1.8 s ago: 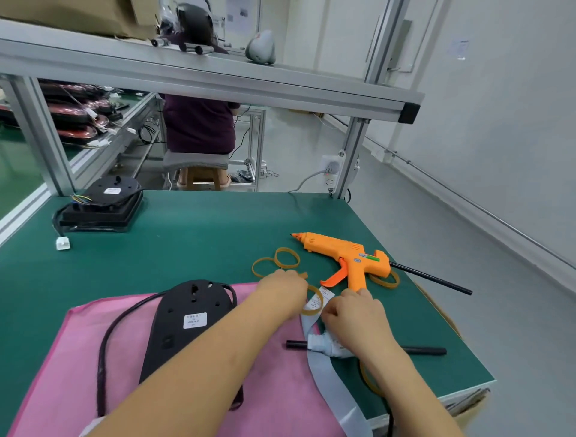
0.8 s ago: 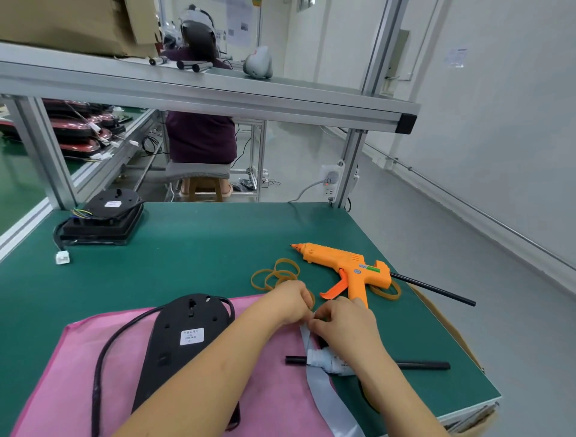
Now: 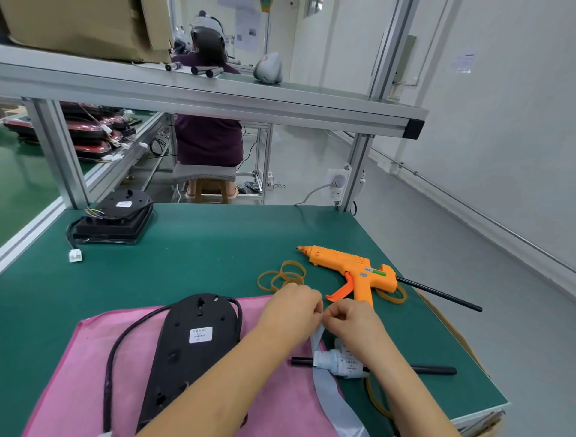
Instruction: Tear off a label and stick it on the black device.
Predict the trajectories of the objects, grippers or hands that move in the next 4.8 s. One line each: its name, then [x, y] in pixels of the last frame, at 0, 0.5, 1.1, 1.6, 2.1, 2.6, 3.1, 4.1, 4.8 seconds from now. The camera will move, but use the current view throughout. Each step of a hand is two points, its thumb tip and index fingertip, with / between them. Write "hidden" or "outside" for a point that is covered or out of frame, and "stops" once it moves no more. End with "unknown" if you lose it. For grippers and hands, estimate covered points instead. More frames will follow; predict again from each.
small white label: hidden hidden [291, 276] [254, 290] [211, 332] [203, 323] [201, 332] stops
left hand: [316, 305]/[317, 306] [314, 298]/[313, 301] [278, 261]/[280, 266] [239, 293]/[237, 306] [207, 322]/[205, 325] [197, 315]/[191, 326] [193, 324]/[182, 336] [192, 320]/[186, 330] [192, 317]/[188, 326]
right hand: [325, 318]/[321, 323] [325, 317]/[320, 323] [326, 299]/[327, 306] [251, 290]/[246, 306] [212, 327]/[220, 337] [210, 317]/[209, 321] [210, 327]/[212, 334] [213, 322]/[220, 330] [211, 320]/[214, 327]

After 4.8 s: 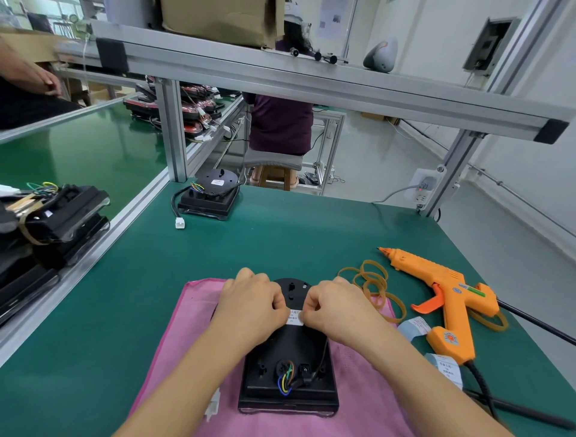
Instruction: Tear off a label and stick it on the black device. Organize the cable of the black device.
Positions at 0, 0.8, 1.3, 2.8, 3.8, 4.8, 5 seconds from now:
black device with cable and white connector: [290, 349] [290, 349] [290, 349] [292, 344] [304, 339] [306, 308] [301, 293]
small white label: [294, 317] [296, 318] [297, 318] [295, 317] [317, 314] [318, 280] [312, 266]
left hand: [284, 299]/[279, 306] [289, 301]/[282, 303] [291, 331]/[307, 321] [274, 326]/[275, 322] [294, 340]/[287, 296] [289, 243]/[276, 255] [289, 244]/[277, 263]
right hand: [303, 306]/[305, 313] [298, 304]/[306, 298] [322, 329]/[311, 309] [321, 350]/[318, 315] [325, 307]/[331, 286] [323, 270]/[311, 275] [317, 258]/[311, 264]

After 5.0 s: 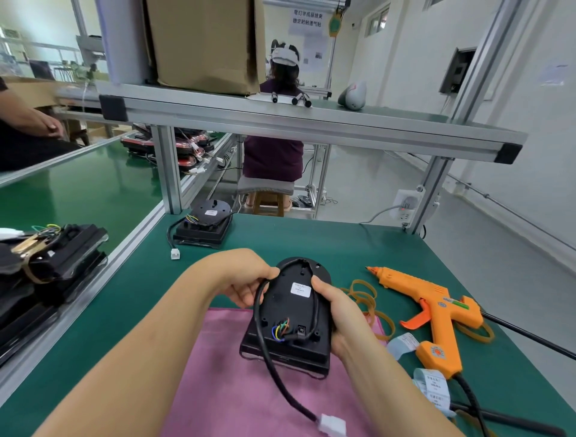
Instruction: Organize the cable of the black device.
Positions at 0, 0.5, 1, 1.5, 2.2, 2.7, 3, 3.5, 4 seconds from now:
black device with cable and white connector: [292, 315] [280, 308] [278, 309] [280, 313] [244, 289] [250, 288] [253, 291] [266, 296] [279, 304]
small white label: [301, 289] [285, 283] [282, 285] [282, 289] [234, 268] [235, 267] [239, 267] [257, 271] [279, 282]
left hand: [278, 269]/[267, 287] [269, 288]/[250, 294] [264, 296]/[269, 297] [265, 300]/[272, 303] [229, 279]/[239, 287] [229, 283]/[239, 283] [231, 282]/[248, 284] [246, 293]/[251, 286] [265, 307]/[263, 287]
right hand: [305, 281]/[301, 287] [290, 271]/[289, 275] [293, 269]/[285, 274] [293, 274]/[290, 278] [328, 349]/[317, 345] [299, 363]/[277, 369] [333, 333]/[312, 328] [321, 315]/[321, 284] [317, 299]/[318, 265]

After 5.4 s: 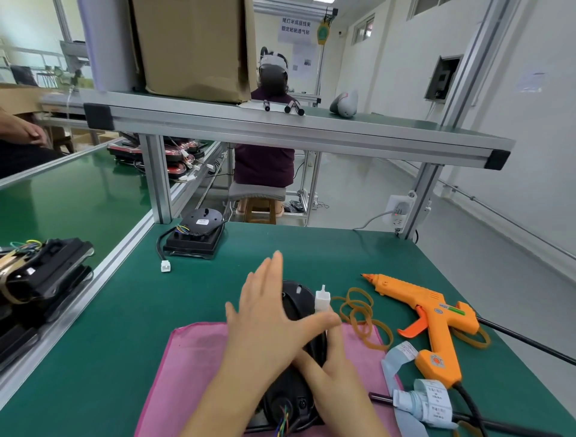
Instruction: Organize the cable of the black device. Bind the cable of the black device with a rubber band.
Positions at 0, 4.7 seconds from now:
left hand: [334, 317]/[275, 245] [290, 294]/[296, 315]
right hand: [288, 350]/[319, 294] [297, 342]/[284, 333]

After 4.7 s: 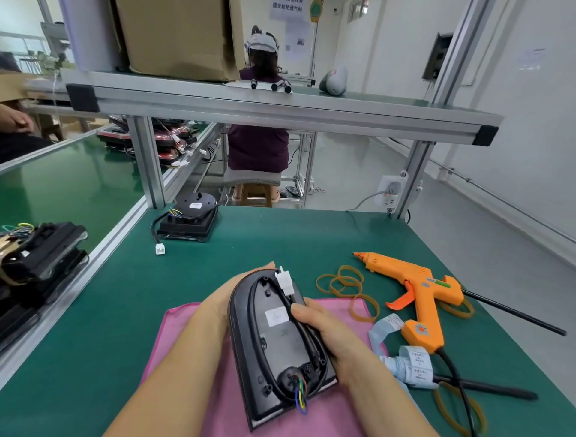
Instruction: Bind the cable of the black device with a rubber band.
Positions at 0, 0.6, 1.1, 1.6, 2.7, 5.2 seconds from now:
black device with cable and white connector: [282, 342] [283, 346] [283, 328] [288, 324] [295, 322] [290, 318]
small white label: [276, 316] [276, 320] [279, 304] [283, 301] hidden [280, 286]
tan rubber band: hidden [295, 279] [282, 261] [283, 267] [309, 280] [295, 268]
left hand: [280, 270]/[286, 290] [295, 272]/[289, 272] [257, 234]/[255, 266] [267, 279]/[249, 286] [303, 292]/[289, 299] unknown
right hand: [286, 314]/[276, 307] [284, 315]/[278, 314] [292, 302]/[294, 288] [296, 297]/[299, 283] [300, 287]/[300, 286] [303, 297]/[307, 287]

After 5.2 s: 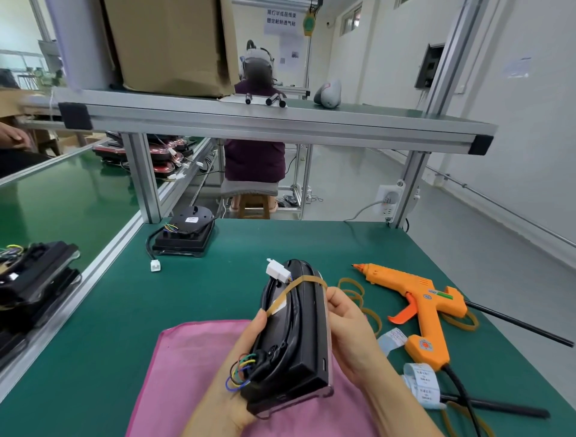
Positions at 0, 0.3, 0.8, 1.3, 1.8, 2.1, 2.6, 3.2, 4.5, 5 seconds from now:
black device with cable and white connector: [290, 338] [287, 338] [292, 336] [296, 334] [291, 328] [291, 327] [302, 324] [295, 326] [286, 351] [300, 355]
small white label: [279, 305] [276, 307] [282, 307] [286, 303] [291, 302] [294, 302] [319, 299] [315, 302] [295, 355] hidden
tan rubber band: [293, 285] [294, 289] [298, 301] [302, 301] [296, 309] [295, 311] [304, 305] [299, 306] [282, 350] hidden
right hand: [303, 315]/[307, 305] [316, 316]/[324, 315] [329, 316]/[336, 325] [330, 316]/[337, 322] [341, 282]/[337, 284] [318, 309]/[300, 307] [332, 299]/[295, 304] [329, 298]/[288, 306] [293, 313]/[283, 317] [295, 320]/[293, 320]

